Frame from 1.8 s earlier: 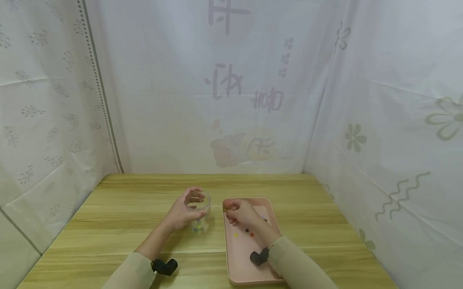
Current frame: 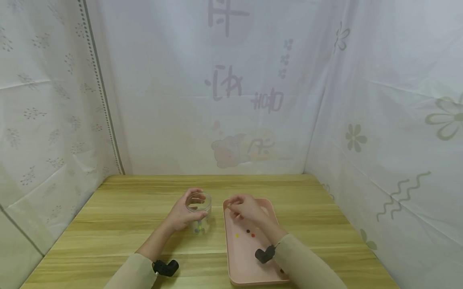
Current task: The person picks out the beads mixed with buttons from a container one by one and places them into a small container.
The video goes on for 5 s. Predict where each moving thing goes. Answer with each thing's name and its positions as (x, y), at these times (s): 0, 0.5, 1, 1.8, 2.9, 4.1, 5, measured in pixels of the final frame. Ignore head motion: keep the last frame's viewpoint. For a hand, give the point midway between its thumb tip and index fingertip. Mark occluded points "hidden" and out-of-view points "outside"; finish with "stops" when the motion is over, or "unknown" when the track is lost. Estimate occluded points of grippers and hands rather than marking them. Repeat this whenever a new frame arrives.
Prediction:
small pale green bead: (227, 206) (233, 198) (233, 192) (219, 185) (203, 189) hidden hidden
right hand: (237, 207) (241, 199) (241, 194) (226, 187) (210, 190) (216, 191) (233, 193)

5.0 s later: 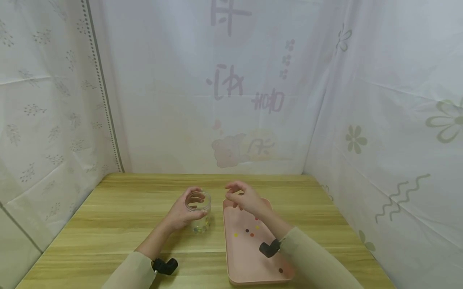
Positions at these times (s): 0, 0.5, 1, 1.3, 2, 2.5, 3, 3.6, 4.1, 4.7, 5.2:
small yellow bead: (240, 208) (240, 208) (240, 208) (237, 207) (228, 212) (226, 213) (225, 214) (227, 211) (227, 206) (230, 196) (228, 188)
right hand: (233, 192) (244, 197) (250, 207) (247, 210) (234, 211) (233, 214) (233, 215) (235, 212) (235, 208) (238, 197) (235, 188)

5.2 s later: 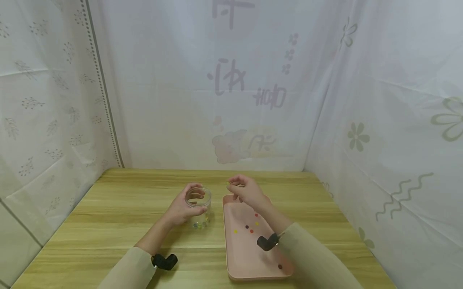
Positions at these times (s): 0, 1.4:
small yellow bead: (229, 185) (206, 182)
right hand: (235, 185) (213, 182)

